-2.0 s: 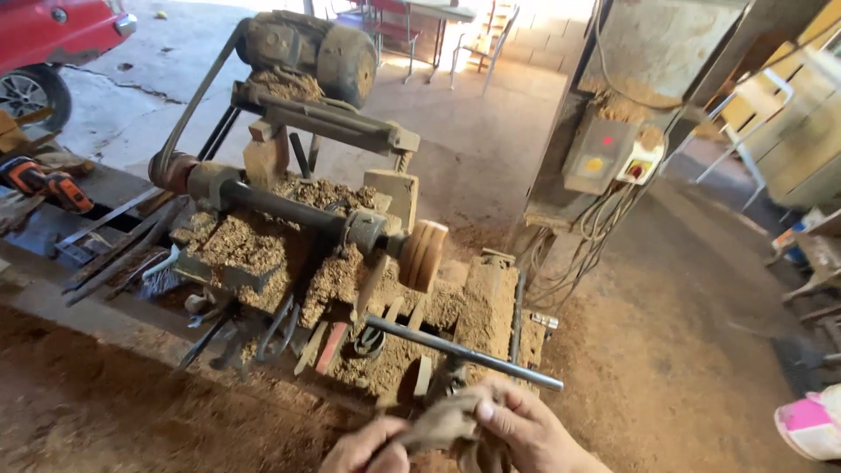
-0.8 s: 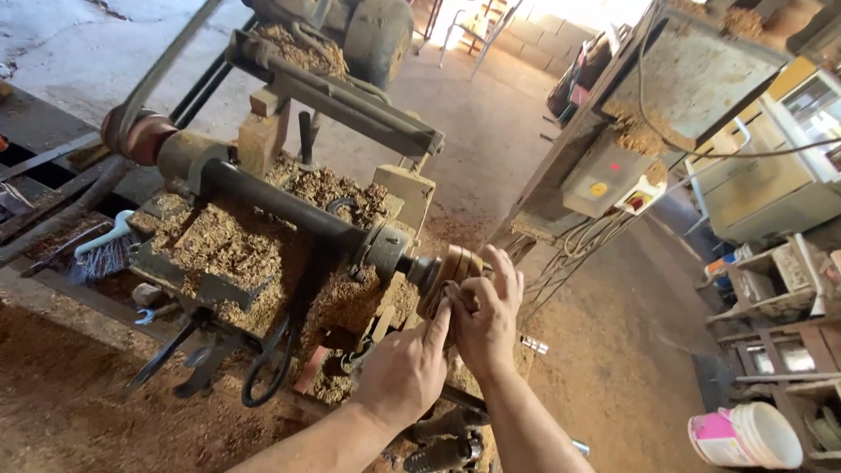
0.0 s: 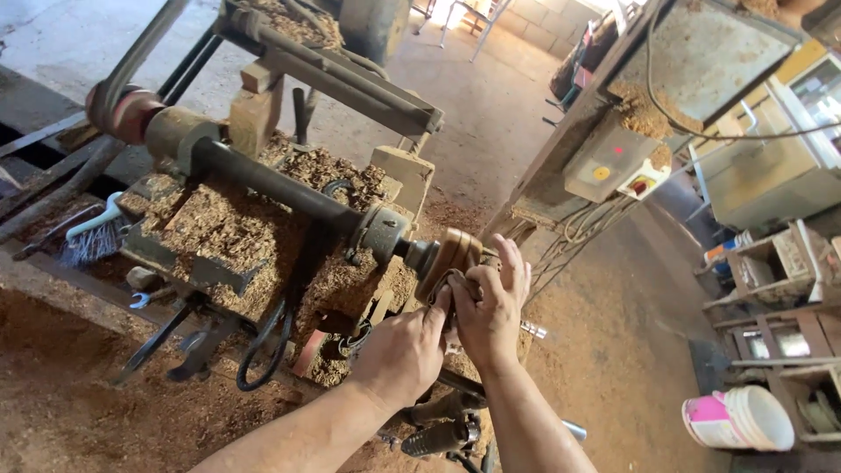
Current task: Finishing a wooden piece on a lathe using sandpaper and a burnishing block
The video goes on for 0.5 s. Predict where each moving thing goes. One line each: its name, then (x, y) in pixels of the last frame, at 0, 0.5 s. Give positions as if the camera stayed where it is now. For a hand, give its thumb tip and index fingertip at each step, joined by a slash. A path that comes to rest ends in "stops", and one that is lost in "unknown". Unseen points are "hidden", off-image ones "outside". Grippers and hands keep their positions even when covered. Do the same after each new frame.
right hand: (460, 283)/(469, 282) (477, 285)/(487, 285)

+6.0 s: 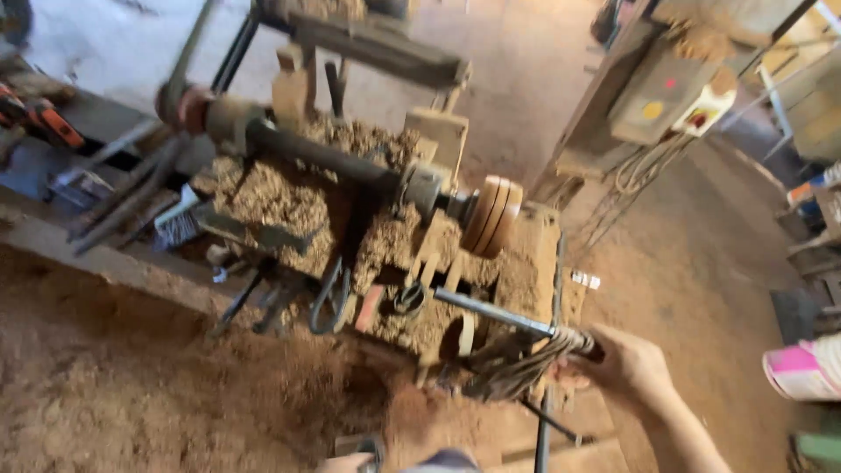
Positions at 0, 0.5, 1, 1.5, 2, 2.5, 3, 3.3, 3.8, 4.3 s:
loose black rubber belt: (332, 289) (332, 289) (332, 289) (332, 289) (332, 289) (332, 289) (338, 280) (341, 276) (354, 253) (353, 252)
right hand: (566, 360)/(575, 331) (565, 358)/(587, 353) (571, 359)/(590, 354) (579, 365)/(599, 359) (575, 362)/(595, 354) (579, 364)/(598, 356) (575, 362)/(597, 356) (566, 358)/(579, 339) (499, 200)/(513, 158) (483, 177)/(494, 158)

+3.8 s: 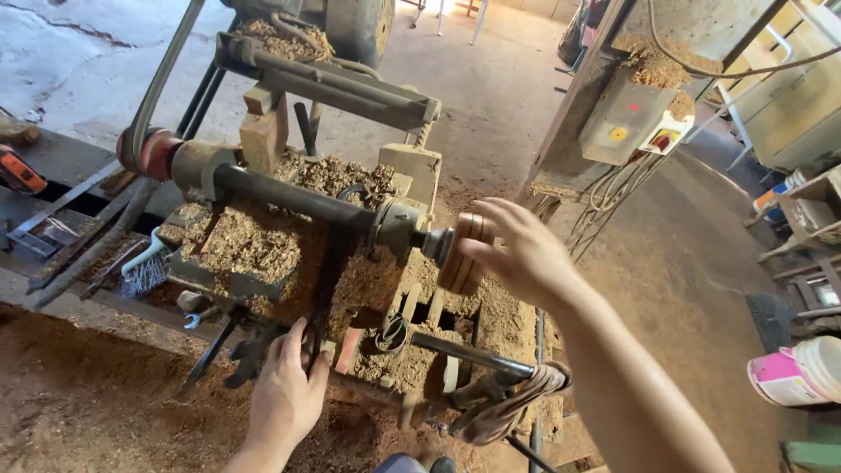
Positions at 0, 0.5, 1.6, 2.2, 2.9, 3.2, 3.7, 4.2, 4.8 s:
loose black rubber belt: (325, 300) (324, 298) (314, 299) stops
left hand: (326, 356)/(302, 322) (329, 347)/(305, 317) (307, 350)/(300, 320) (296, 374)/(294, 339) (288, 385)/(291, 351) stops
right hand: (463, 247)/(476, 203) (448, 222)/(460, 200) (487, 216)/(466, 211) (482, 213)/(460, 215) (495, 227)/(474, 215) (475, 229)/(451, 231) (484, 232)/(468, 226) (476, 236)/(464, 234) (475, 238)/(468, 246)

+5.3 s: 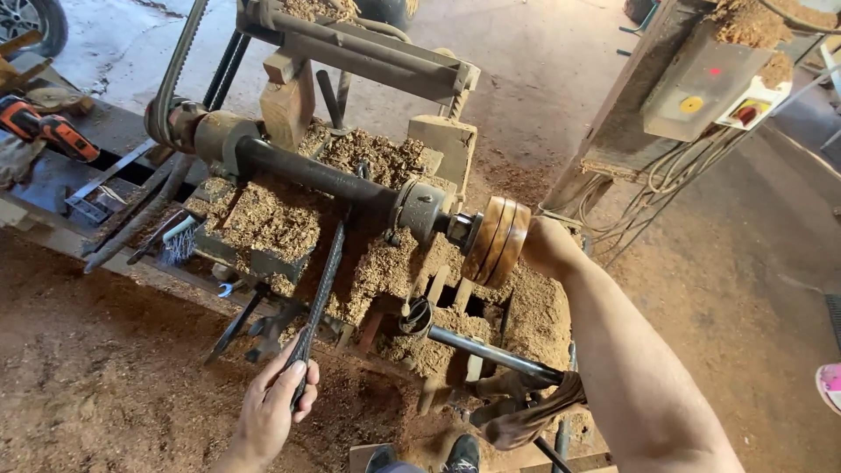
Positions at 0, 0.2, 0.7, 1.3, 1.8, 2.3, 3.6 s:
loose black rubber belt: (323, 289) (325, 283) (323, 284) (327, 282) (327, 284) (319, 283) (283, 308)
left hand: (299, 368)/(308, 331) (298, 368)/(307, 330) (298, 367)/(306, 329) (300, 368)/(308, 331) (300, 368)/(316, 339) (287, 374)/(302, 348) (230, 333)/(251, 340)
right hand: (506, 231)/(502, 246) (519, 219)/(510, 229) (501, 242)/(488, 242) (516, 230)/(500, 227) (506, 240)/(487, 257) (519, 228)/(505, 230) (520, 221)/(516, 220)

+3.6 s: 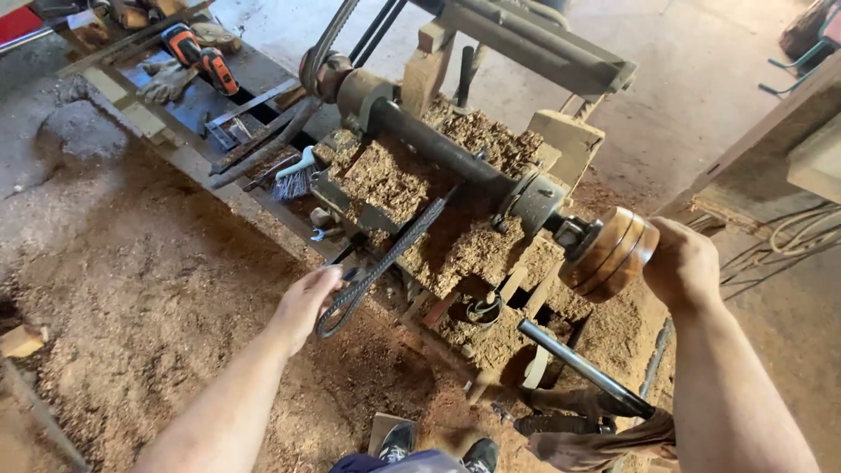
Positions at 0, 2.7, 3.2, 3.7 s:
right hand: (637, 240)/(633, 238) (643, 243)/(634, 232) (641, 239)/(634, 231) (646, 219)/(636, 235)

